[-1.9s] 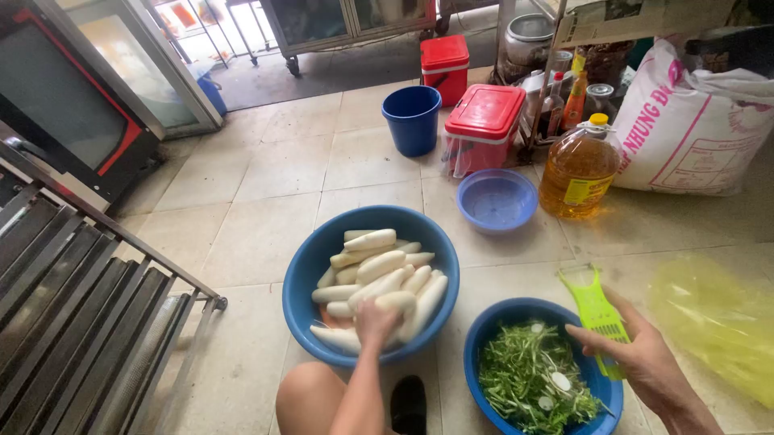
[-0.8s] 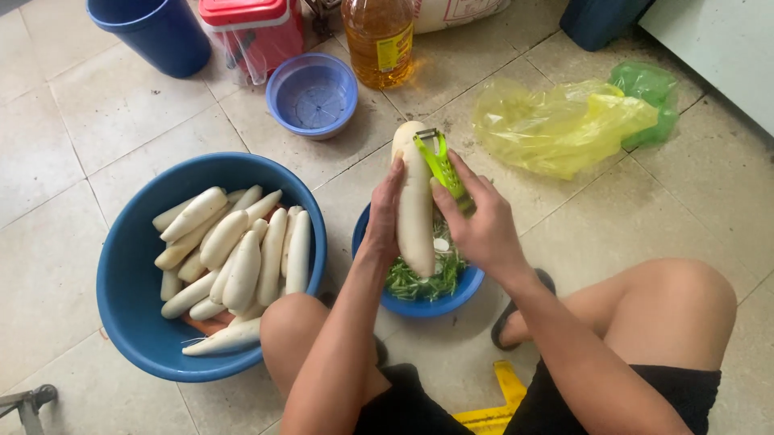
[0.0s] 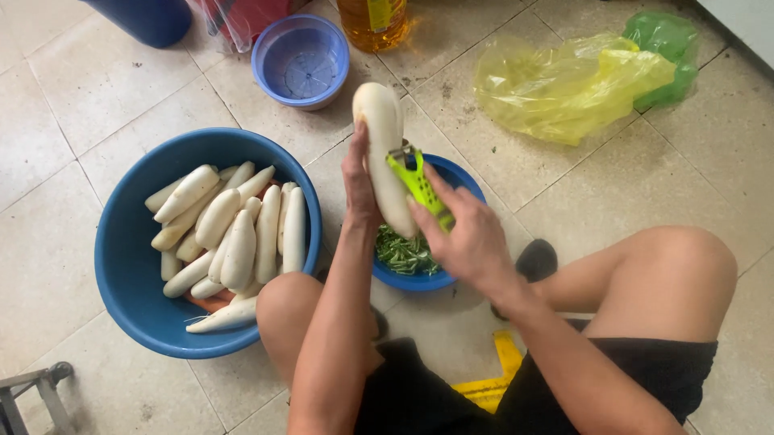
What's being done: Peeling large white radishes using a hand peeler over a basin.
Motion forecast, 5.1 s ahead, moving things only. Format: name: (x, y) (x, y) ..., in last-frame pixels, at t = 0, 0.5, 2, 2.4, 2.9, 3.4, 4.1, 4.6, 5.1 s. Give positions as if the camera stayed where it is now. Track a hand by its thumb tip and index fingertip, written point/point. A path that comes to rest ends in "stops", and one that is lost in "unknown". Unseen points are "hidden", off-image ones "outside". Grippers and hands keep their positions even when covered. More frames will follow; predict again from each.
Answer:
large white radish: (385, 160) (385, 150) (403, 159) (355, 136) (400, 156) (394, 152) (388, 156) (392, 156) (374, 145)
lime green hand peeler: (420, 187) (435, 197) (435, 140) (442, 248) (438, 140) (421, 170) (443, 151) (420, 146) (443, 202)
left hand: (361, 127)/(395, 125) (356, 117)/(369, 108) (387, 131)/(394, 110) (326, 113)/(343, 99) (369, 124)/(391, 112) (371, 123)/(381, 104) (356, 123)/(385, 111) (370, 123)/(395, 121) (340, 114)/(361, 109)
right hand: (414, 207)/(427, 166) (428, 223)/(442, 178) (427, 165)/(447, 117) (435, 267)/(446, 225) (429, 163)/(448, 117) (415, 194)/(433, 147) (433, 169)/(454, 130) (413, 172)/(432, 125) (434, 223)/(449, 179)

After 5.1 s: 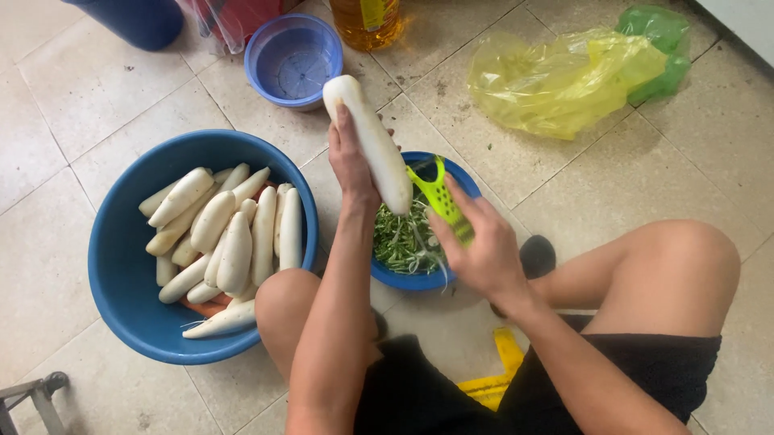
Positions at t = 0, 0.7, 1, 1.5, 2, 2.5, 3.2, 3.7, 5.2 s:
large white radish: (370, 143) (395, 162) (360, 141) (399, 160) (399, 160) (376, 152) (366, 139) (395, 154) (404, 161)
lime green hand peeler: (440, 198) (422, 126) (423, 238) (433, 143) (429, 158) (427, 196) (419, 222) (429, 148) (435, 120)
left hand: (335, 111)/(356, 106) (369, 127)/(398, 122) (335, 111)/(356, 105) (376, 120)/(397, 117) (386, 124)/(398, 111) (345, 115)/(372, 115) (347, 108)/(353, 90) (373, 122)/(390, 108) (392, 133)/(405, 116)
right hand: (432, 219)/(446, 176) (414, 150)/(434, 101) (417, 260)/(425, 213) (426, 167)/(444, 118) (421, 183)/(441, 135) (422, 218)/(432, 172) (414, 242)/(425, 193) (422, 172)/(438, 125) (423, 144)/(445, 93)

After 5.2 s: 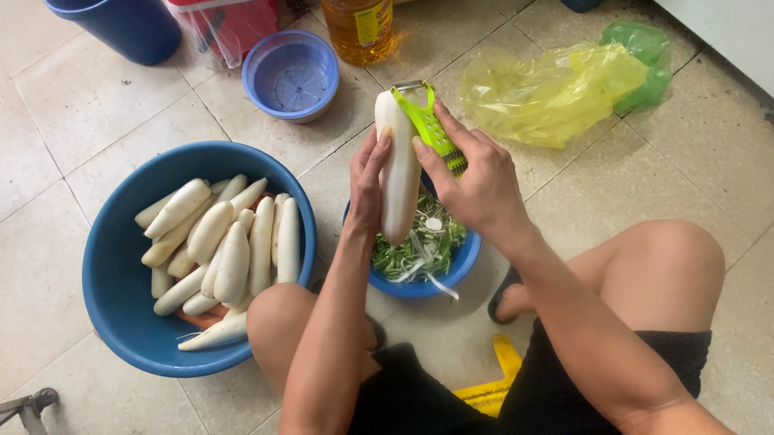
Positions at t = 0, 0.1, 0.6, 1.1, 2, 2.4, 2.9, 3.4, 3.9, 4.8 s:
large white radish: (398, 167) (387, 160) (372, 148) (354, 141) (374, 146) (367, 150) (399, 167) (354, 141) (354, 139) (361, 136)
lime green hand peeler: (428, 126) (418, 160) (421, 196) (432, 259) (421, 216) (429, 208) (433, 127) (427, 254) (439, 206) (416, 238)
left hand: (386, 139)/(399, 123) (376, 133)/(390, 117) (342, 120)/(372, 114) (326, 113)/(338, 97) (357, 119)/(378, 110) (333, 123)/(371, 122) (387, 137)/(404, 125) (329, 114)/(348, 103) (311, 119)/(352, 104) (345, 111)/(352, 92)
right hand: (417, 149)/(438, 100) (413, 180)/(433, 133) (417, 220)/(430, 171) (424, 277)/(432, 230) (417, 241)/(428, 192) (424, 231)/(436, 184) (425, 151)/(445, 101) (419, 270)/(427, 223) (432, 232)/(438, 183) (408, 261)/(418, 212)

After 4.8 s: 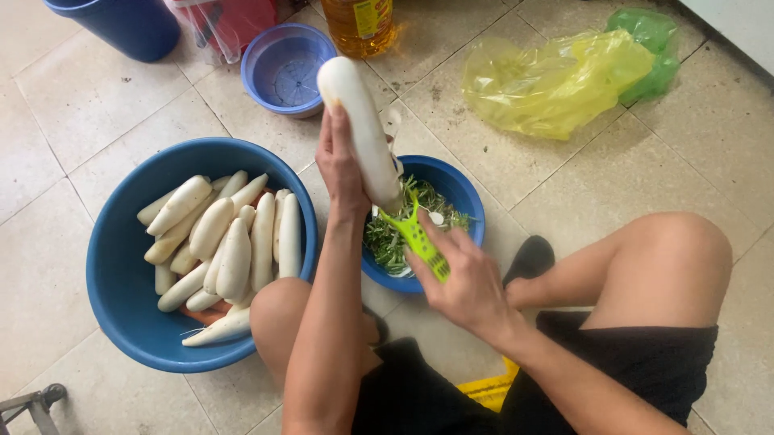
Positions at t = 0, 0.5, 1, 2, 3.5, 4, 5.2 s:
large white radish: (362, 133) (390, 157) (381, 148) (395, 163) (353, 142) (394, 165) (192, 232)
lime green hand peeler: (417, 236) (427, 149) (413, 177) (430, 120) (429, 259) (426, 130) (491, 180)
left hand: (346, 108)/(353, 90) (366, 127)/(388, 113) (368, 125)/(382, 109) (380, 136)/(406, 132) (319, 117)/(348, 109) (372, 137)/(399, 124) (150, 226)/(201, 206)
right hand: (409, 259)/(419, 209) (420, 175)/(438, 124) (409, 204)/(420, 153) (423, 147)/(442, 96) (422, 280)/(430, 233) (415, 155)/(438, 104) (494, 196)/(493, 168)

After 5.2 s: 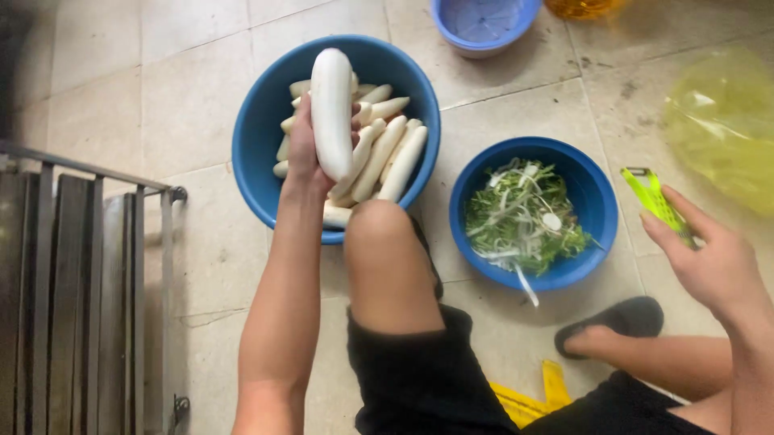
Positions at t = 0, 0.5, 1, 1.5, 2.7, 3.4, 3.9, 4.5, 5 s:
large white radish: (333, 114) (314, 100) (472, 30) (420, 42) (463, 118) (476, 97) (460, 83) (455, 87) (455, 87)
lime green hand peeler: (656, 204) (591, 212) (509, 80) outside (654, 118) (725, 99) (741, 125) (723, 102) (626, 101)
small lavender plastic bowl: (485, 14) (485, 14) (485, 14) outside (479, 89) (474, 91) (456, 83) stops
left hand: (305, 91)/(350, 93) (289, 82)/(321, 85) outside/(469, 20) (403, 12)/(399, 31) (473, 109)/(466, 117) (463, 120)/(458, 124) (490, 88)/(475, 93) (514, 155)/(502, 161) (592, 143)/(589, 150)
right hand: (648, 222)/(666, 192) (576, 232)/(590, 211) (471, 94)/(471, 97) (450, 15)/(461, 13) (640, 143)/(646, 137) (698, 128)/(715, 110) (714, 157)/(735, 133) (699, 129)/(734, 98) (589, 154)/(664, 84)

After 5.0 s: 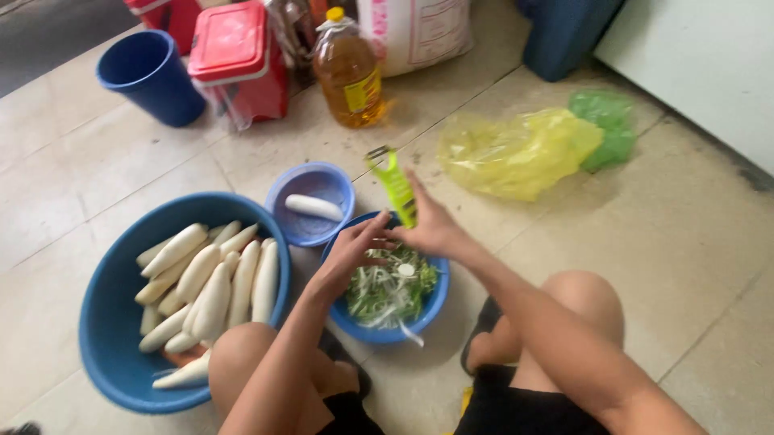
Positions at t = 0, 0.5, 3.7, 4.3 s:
lime green hand peeler: (394, 186) (351, 191) hidden hidden
left hand: (387, 224)/(398, 225) (377, 191)/(377, 208) unknown
right hand: (392, 232)/(412, 166) (420, 185)/(436, 136) unknown

